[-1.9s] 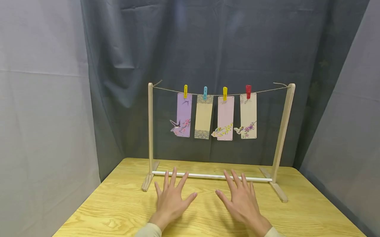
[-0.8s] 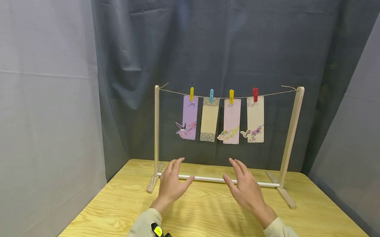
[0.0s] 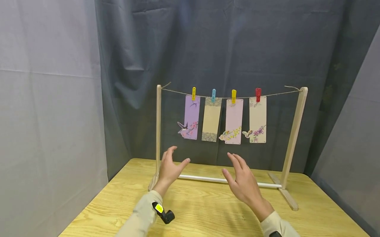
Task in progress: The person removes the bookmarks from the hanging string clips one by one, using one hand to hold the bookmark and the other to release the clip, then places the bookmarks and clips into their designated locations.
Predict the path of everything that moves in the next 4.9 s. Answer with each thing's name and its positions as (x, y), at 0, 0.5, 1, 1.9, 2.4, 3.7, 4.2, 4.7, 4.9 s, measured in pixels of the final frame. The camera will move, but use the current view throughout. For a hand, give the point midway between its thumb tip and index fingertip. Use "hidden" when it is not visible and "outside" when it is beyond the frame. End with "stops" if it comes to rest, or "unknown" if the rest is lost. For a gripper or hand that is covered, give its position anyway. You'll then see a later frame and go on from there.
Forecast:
left hand: (189, 152) (186, 150) (187, 146) (189, 139) (186, 135) (187, 132) (187, 134) (186, 134) (184, 134)
right hand: (230, 160) (229, 152) (229, 142) (225, 128) (222, 121) (213, 105) (207, 99) (204, 93) (203, 92)

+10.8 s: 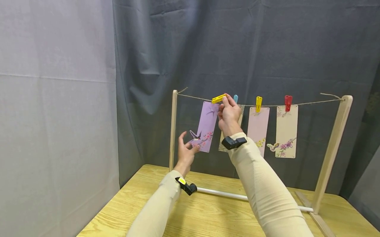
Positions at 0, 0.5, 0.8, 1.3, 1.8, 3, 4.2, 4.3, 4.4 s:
purple bookmark with swallows and blossoms: (207, 127) (208, 128) (207, 127) (206, 129) (206, 130) (207, 136) (206, 147) stops
yellow clothespin: (218, 99) (219, 98) (218, 98) (218, 99) (218, 102) (221, 114) (232, 127) (233, 129) (234, 131)
left hand: (198, 138) (198, 139) (198, 139) (197, 141) (197, 142) (198, 146) (197, 158) (197, 160) (197, 161)
right hand: (229, 95) (230, 95) (229, 94) (229, 95) (228, 98) (230, 108) (240, 121) (241, 122) (242, 124)

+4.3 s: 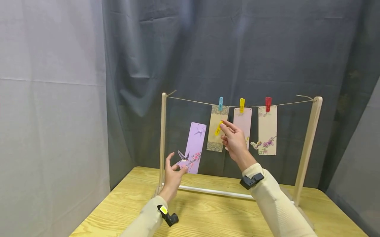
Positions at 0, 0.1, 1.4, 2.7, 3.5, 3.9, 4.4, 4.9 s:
purple bookmark with swallows and blossoms: (195, 148) (195, 149) (193, 162) (187, 179) (182, 187) (178, 189) (176, 193) (175, 204)
yellow clothespin: (219, 128) (220, 130) (231, 152) (247, 173) (260, 191) (266, 201) (267, 206) (268, 208)
left hand: (186, 159) (186, 160) (183, 171) (175, 187) (170, 192) (167, 194) (167, 197) (168, 204)
right hand: (226, 122) (227, 124) (236, 144) (250, 165) (262, 181) (268, 190) (268, 194) (269, 196)

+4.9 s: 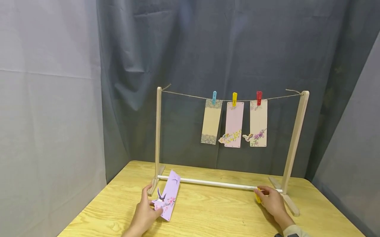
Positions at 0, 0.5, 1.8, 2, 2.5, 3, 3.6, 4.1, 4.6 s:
purple bookmark with swallows and blossoms: (170, 194) (164, 198) stops
left hand: (164, 195) (161, 197) (163, 200) stops
right hand: (259, 186) (260, 186) (261, 188) (261, 189) (261, 191) (261, 192) stops

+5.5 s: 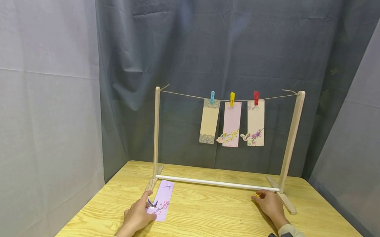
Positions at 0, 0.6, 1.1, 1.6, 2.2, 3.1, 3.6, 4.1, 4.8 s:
right hand: (258, 193) (258, 193) (260, 193) (260, 193) (260, 193) (260, 193) (261, 190) (261, 186) (258, 182)

